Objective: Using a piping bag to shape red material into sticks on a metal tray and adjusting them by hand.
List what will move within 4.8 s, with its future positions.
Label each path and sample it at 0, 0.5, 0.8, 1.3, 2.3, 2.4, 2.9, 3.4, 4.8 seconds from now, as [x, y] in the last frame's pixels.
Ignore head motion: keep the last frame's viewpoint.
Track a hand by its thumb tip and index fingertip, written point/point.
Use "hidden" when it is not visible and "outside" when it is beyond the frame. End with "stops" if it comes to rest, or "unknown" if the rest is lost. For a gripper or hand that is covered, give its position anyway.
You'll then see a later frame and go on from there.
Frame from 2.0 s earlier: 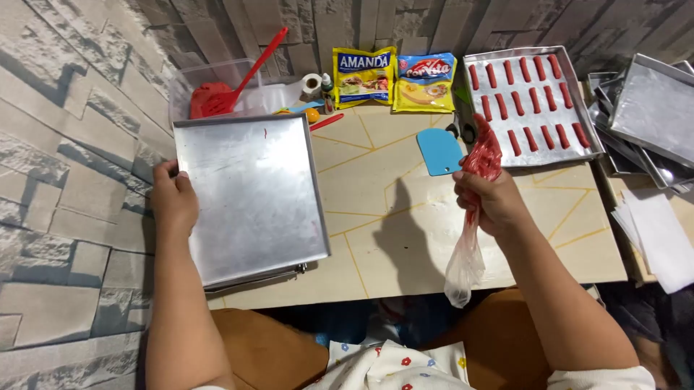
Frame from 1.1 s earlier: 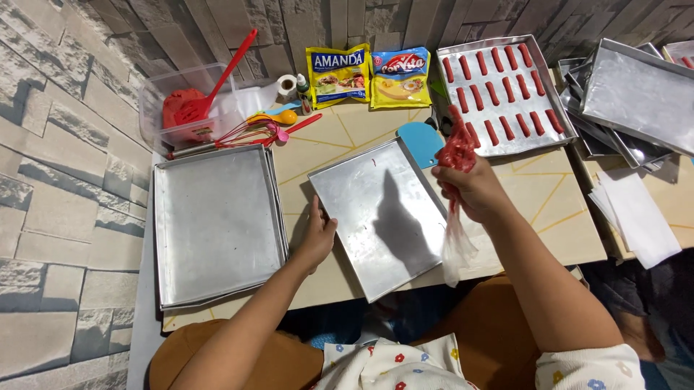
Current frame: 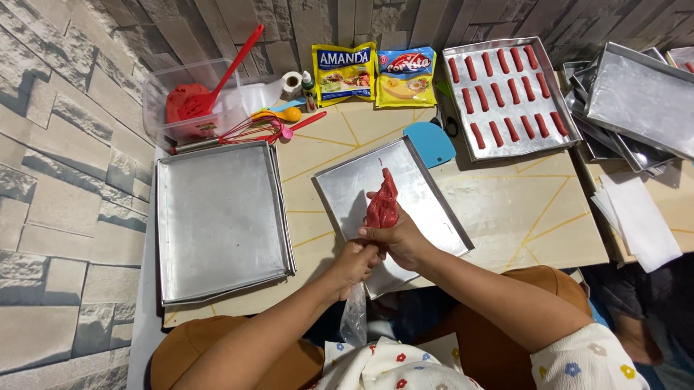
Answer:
left hand: [379, 249]/[381, 258] [384, 262]/[384, 270] [384, 263]/[384, 269] [388, 257]/[386, 274] [390, 263]/[388, 283] [392, 266]/[388, 285] [389, 264]/[388, 283] [368, 265]/[365, 277] [374, 243]/[374, 252]
right hand: [357, 234]/[367, 195] [356, 230]/[369, 228] [358, 221]/[374, 229] [365, 222]/[374, 212] [366, 213]/[375, 210] [366, 211]/[374, 213] [370, 203]/[376, 209] [370, 211]/[371, 214] [353, 195]/[368, 197]

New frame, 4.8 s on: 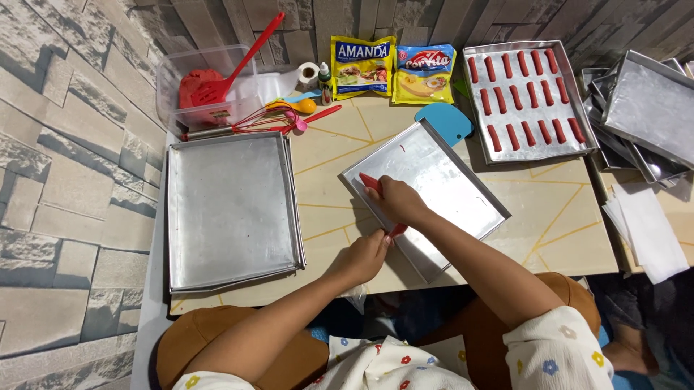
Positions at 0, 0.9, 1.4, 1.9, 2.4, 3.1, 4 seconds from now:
piping bag of red dough: [387, 208] [381, 208] [386, 213] [392, 220] [397, 224] [402, 227] [403, 209]
left hand: [388, 239]/[385, 247] [383, 238]/[381, 241] [388, 244]/[385, 247] [391, 250]/[388, 253] [394, 253]/[391, 260] [398, 255]/[395, 266] [396, 238]/[397, 245]
right hand: [367, 190]/[382, 192] [361, 189]/[376, 194] [369, 198]/[381, 201] [376, 205]/[387, 209] [379, 208]/[391, 213] [388, 218]/[399, 218] [385, 188]/[392, 190]

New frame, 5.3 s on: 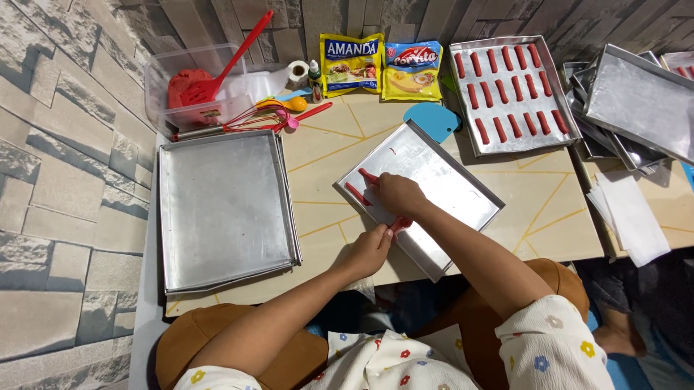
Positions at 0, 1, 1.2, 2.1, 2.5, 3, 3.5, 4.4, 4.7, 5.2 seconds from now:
piping bag of red dough: [391, 205] [405, 213] [408, 215] [415, 220] [413, 210] [400, 194] [400, 194] [410, 199] [410, 205] [410, 192]
left hand: [387, 232]/[387, 245] [402, 240]/[400, 252] [406, 243]/[401, 255] [410, 243]/[412, 254] [408, 245]/[407, 259] [395, 221]/[395, 234] [395, 231]/[399, 241] [401, 234]/[403, 249] [406, 236]/[407, 249] [404, 221]/[399, 227]
right hand: [374, 186]/[382, 190] [388, 197]/[395, 196] [391, 199]/[396, 199] [398, 205]/[404, 206] [399, 205]/[402, 188] [383, 190]/[388, 168] [387, 176]/[393, 187] [396, 170]/[398, 177] [396, 183]/[399, 184] [390, 169]/[402, 176]

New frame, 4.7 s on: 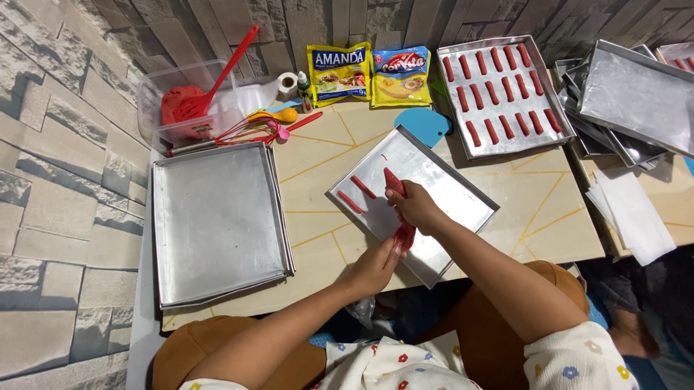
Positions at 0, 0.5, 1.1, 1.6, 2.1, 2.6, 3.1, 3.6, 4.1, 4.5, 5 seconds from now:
piping bag of red dough: [401, 213] [401, 200] [396, 199] [397, 200] [400, 205] [405, 211] [408, 214] [413, 216] [420, 199] [414, 186] [412, 187]
left hand: [397, 245]/[400, 258] [396, 229]/[391, 235] [390, 229]/[385, 235] [393, 230]/[386, 236] [397, 234]/[390, 240] [401, 239]/[394, 245] [404, 243]/[397, 249] [406, 244]/[400, 250] [410, 227]/[405, 233] [405, 214]/[404, 217] [404, 216]/[404, 217]
right hand: [387, 192]/[390, 192] [381, 178]/[394, 184] [374, 175]/[388, 180] [375, 178]/[388, 182] [380, 184]/[393, 188] [385, 188]/[398, 193] [390, 192]/[401, 196] [394, 195]/[406, 201] [399, 179]/[412, 181] [391, 160]/[402, 167] [390, 161]/[403, 169]

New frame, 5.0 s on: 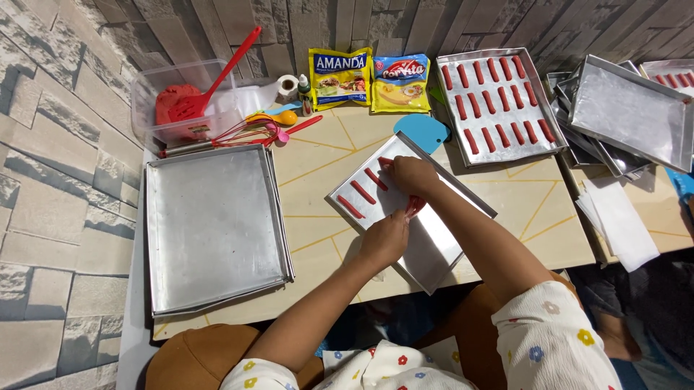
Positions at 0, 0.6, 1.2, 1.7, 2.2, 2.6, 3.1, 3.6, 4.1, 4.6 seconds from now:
piping bag of red dough: [409, 192] [413, 195] [420, 202] [425, 206] [429, 208] [432, 210] [392, 215] [373, 224] [371, 233] [323, 231]
left hand: [401, 221]/[400, 222] [407, 226]/[403, 227] [413, 232]/[409, 234] [419, 237]/[415, 240] [422, 240]/[418, 242] [421, 240]/[420, 243] [378, 242]/[380, 260] [365, 251]/[368, 268] [382, 271]/[374, 244] [337, 225]/[337, 221]
right hand: [387, 166]/[399, 174] [390, 170]/[400, 178] [398, 178]/[407, 183] [406, 182]/[414, 187] [409, 186]/[416, 190] [411, 189]/[420, 192] [376, 215]/[380, 194] [364, 233]/[363, 219] [357, 232]/[357, 235] [342, 267]/[337, 246]

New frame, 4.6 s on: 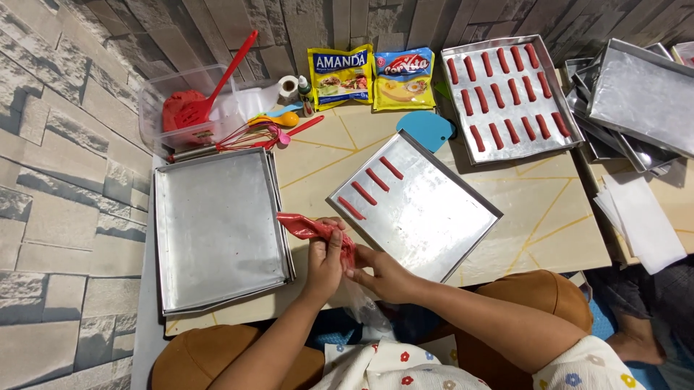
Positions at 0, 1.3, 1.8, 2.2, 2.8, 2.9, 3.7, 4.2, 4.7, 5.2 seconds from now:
piping bag of red dough: [325, 236] [326, 224] [328, 222] [326, 224] [333, 223] [334, 222] [329, 233] [331, 233] [337, 229] [336, 224]
left hand: [338, 231]/[338, 226] [359, 233]/[333, 220] [346, 217]/[331, 208] [357, 225]/[321, 209] [362, 232]/[336, 209] [363, 233]/[338, 212] [335, 217]/[322, 209] [368, 234]/[336, 214] [363, 223]/[346, 222] [349, 218]/[335, 208]
right hand: [344, 272]/[340, 250] [347, 254]/[354, 274] [349, 246]/[359, 255] [360, 246]/[361, 234] [357, 244]/[359, 260] [358, 246]/[361, 260] [360, 255]/[358, 239] [361, 258]/[363, 257] [361, 256]/[364, 267] [370, 241]/[365, 235]

